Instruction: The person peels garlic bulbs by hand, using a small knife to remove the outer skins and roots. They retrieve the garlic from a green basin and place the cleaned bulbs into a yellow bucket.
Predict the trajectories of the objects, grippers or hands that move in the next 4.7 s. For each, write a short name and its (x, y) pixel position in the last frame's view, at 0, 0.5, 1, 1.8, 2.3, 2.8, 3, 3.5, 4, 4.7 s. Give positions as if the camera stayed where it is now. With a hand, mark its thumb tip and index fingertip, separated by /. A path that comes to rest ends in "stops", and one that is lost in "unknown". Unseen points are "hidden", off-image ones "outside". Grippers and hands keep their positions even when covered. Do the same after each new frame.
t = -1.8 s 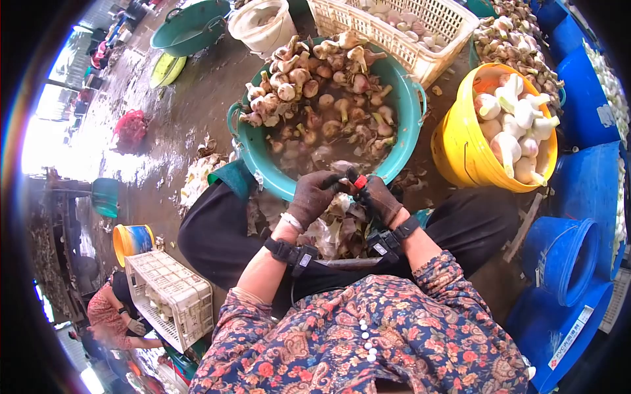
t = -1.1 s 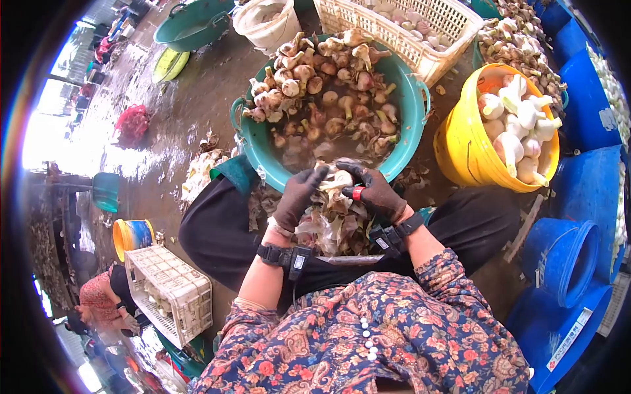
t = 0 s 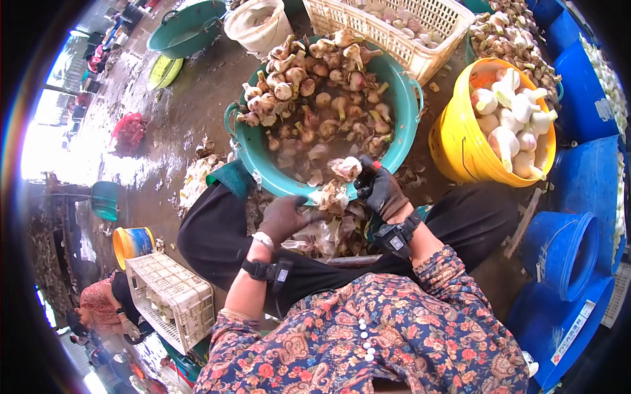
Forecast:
small knife with red-banded handle: (376, 165) (379, 170) (371, 174) (367, 170) (370, 169) (374, 169) (370, 176) (381, 158) (371, 165) (358, 179)
small garlic bulb: (347, 168) (363, 169) (357, 174) (356, 180) (357, 183) (359, 180) (360, 190) hidden hidden hidden
large white garlic bulb: hidden hidden hidden hidden hidden hidden hidden (341, 135) (355, 177) (345, 187)
left hand: (318, 215)/(307, 203) (327, 209)/(323, 210) (327, 172)/(320, 175) (346, 191)/(342, 177) (349, 197)/(341, 190) (336, 195)/(325, 193) (320, 163)/(306, 157) (349, 140)/(343, 132) (357, 197)/(361, 180) (344, 187)/(342, 164)
right hand: (364, 156)/(358, 164) (361, 174)/(353, 172) (365, 168)/(352, 173) (345, 189)/(338, 168) (361, 159)/(342, 166) (369, 161)/(349, 172) (351, 191)/(350, 180) (375, 146)/(369, 160) (360, 161)/(363, 165) (348, 174)/(350, 177)

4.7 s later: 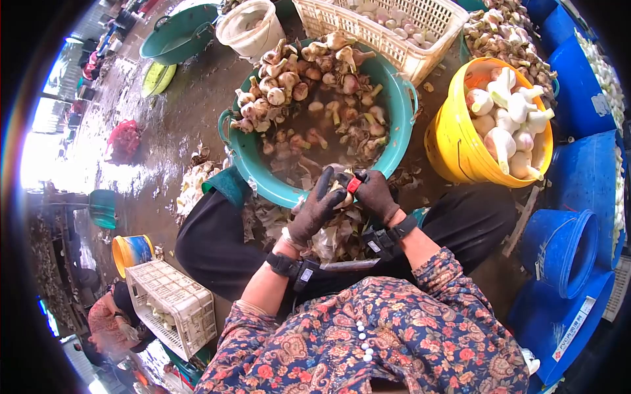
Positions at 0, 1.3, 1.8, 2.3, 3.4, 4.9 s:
small knife with red-banded handle: (353, 185) (352, 187) (348, 194) (356, 185) (353, 189) (362, 176)
large white garlic bulb: (340, 194) (328, 184) (332, 187) (332, 178) (328, 185) (337, 179)
left hand: (339, 194)/(336, 170) (317, 179)/(325, 179) (322, 185)/(326, 185) (331, 187)/(323, 181) (305, 181)/(310, 180) (343, 210)/(332, 201)
right hand: (342, 181)/(345, 183) (339, 174)/(329, 186) (334, 192)/(327, 189) (346, 175)/(330, 177) (337, 186)/(326, 176) (344, 182)/(335, 173)

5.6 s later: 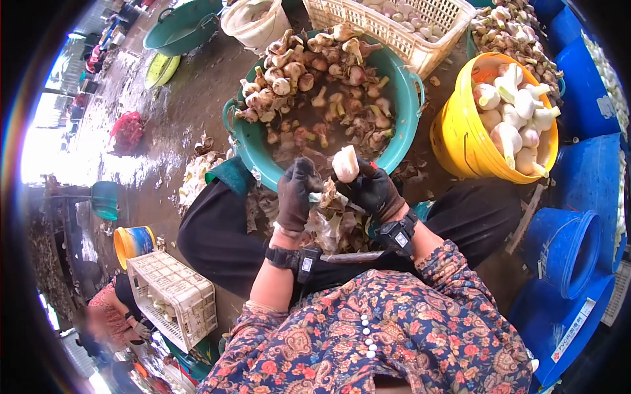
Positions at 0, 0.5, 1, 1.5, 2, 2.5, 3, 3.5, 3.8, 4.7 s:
small knife with red-banded handle: (372, 166) (349, 181) (354, 177) (354, 180) (351, 188) (366, 175) (361, 180) (377, 175) (365, 177) (368, 174)
large white garlic bulb: (346, 164) (332, 184) (334, 185) (334, 173) (332, 174) (334, 167) (335, 169) (346, 168) (339, 162) (339, 160)
left hand: (310, 163)/(319, 170) (335, 194)/(328, 167) (327, 190)/(334, 175) (327, 181)/(324, 163) (333, 186)/(331, 195) (298, 172)/(305, 180) (324, 186)/(333, 192) (274, 166)/(285, 163) (339, 185)/(326, 164) (324, 174)/(320, 166)
right hand: (356, 163)/(341, 157) (339, 176)/(340, 178) (345, 169)/(341, 179) (342, 170)/(336, 165) (338, 180)/(335, 166) (353, 166)/(337, 163) (344, 174)/(334, 167) (371, 171)/(342, 162) (353, 173)/(334, 168) (356, 161)/(336, 160)

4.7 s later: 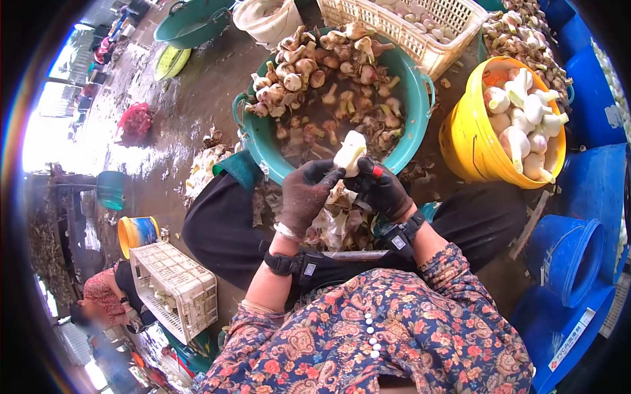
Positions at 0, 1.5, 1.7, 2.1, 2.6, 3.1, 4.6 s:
small knife with red-banded handle: (377, 171) (362, 188) (365, 187) (383, 164) (373, 173) (371, 174) (370, 159)
large white garlic bulb: (349, 157) (341, 179) (339, 182) (355, 158) (349, 161) (346, 164) hidden
left hand: (333, 170)/(330, 161) (328, 171)/(329, 172) (324, 176)/(320, 176) (324, 176)/(322, 177) (339, 167)/(339, 170) (331, 170)/(329, 171) (361, 171)/(359, 148)
right hand: (365, 158)/(346, 157) (348, 183)/(341, 165) (348, 187)/(341, 170) (371, 158)/(352, 153) (361, 162)/(346, 160) (360, 164)/(344, 163) (361, 150)/(365, 156)

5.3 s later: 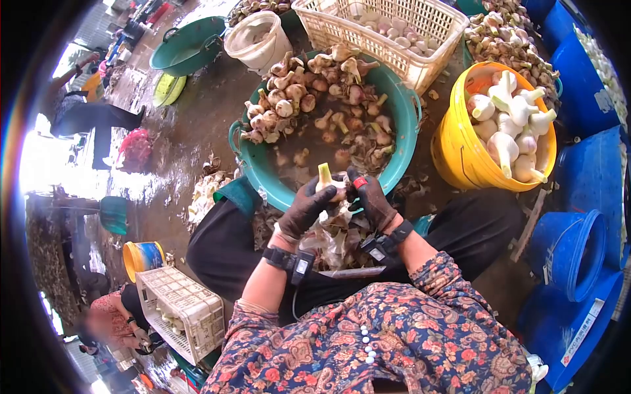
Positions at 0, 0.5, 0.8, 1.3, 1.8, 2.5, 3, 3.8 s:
small knife with red-banded handle: (359, 182) (349, 198) (359, 185) (352, 193) (346, 199) (350, 194) (344, 200) (348, 195)
garlic bulb with green stem: (330, 189) (331, 196) (335, 189) (340, 198) (333, 202) (333, 197) (336, 211) (325, 201)
left hand: (333, 187)/(340, 183) (335, 200)/(337, 201) (330, 191)/(340, 185) (336, 203)/(337, 199) (339, 207)/(335, 211) (345, 203)/(338, 198) (335, 212)/(333, 204) (311, 202)/(322, 197)
right hand: (350, 169)/(338, 180) (341, 191)/(342, 195) (349, 171)/(347, 190) (342, 185)/(340, 186) (338, 198)/(340, 190) (338, 192)/(333, 190) (339, 200)/(347, 200) (335, 201)/(336, 202)

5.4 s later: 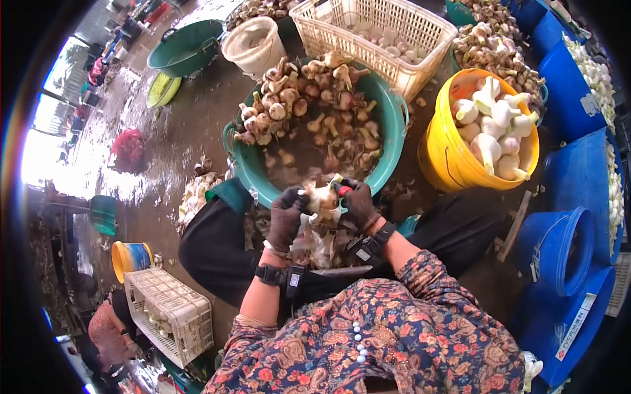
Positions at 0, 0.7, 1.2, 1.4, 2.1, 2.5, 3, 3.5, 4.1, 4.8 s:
small knife with red-banded handle: (342, 183) (354, 180) (362, 178) (358, 180) (372, 164) (348, 179) (352, 182) (341, 204) (357, 178) (349, 185)
garlic bulb with green stem: (323, 198) (331, 187) (339, 183) (337, 182) hidden hidden hidden hidden hidden hidden
garlic bulb with pale stem: hidden hidden hidden hidden hidden (337, 178) (333, 182) (319, 193) (340, 233) (329, 192)
left hand: (307, 196)/(310, 193) (333, 200)/(324, 182) (319, 200)/(320, 200) (334, 183)/(335, 187) (305, 161)/(302, 157) (345, 192)/(342, 170) (342, 197)/(331, 171) (310, 192)/(312, 187) (311, 210)/(320, 210) (279, 200)/(282, 194)
right hand: (334, 188)/(331, 183) (337, 200)/(331, 185) (344, 192)/(336, 183) (343, 189)/(336, 183) (364, 150)/(354, 162) (343, 169)/(347, 175) (349, 169)/(330, 184) (327, 202)/(321, 182) (349, 167)/(333, 179) (339, 176)/(329, 184)

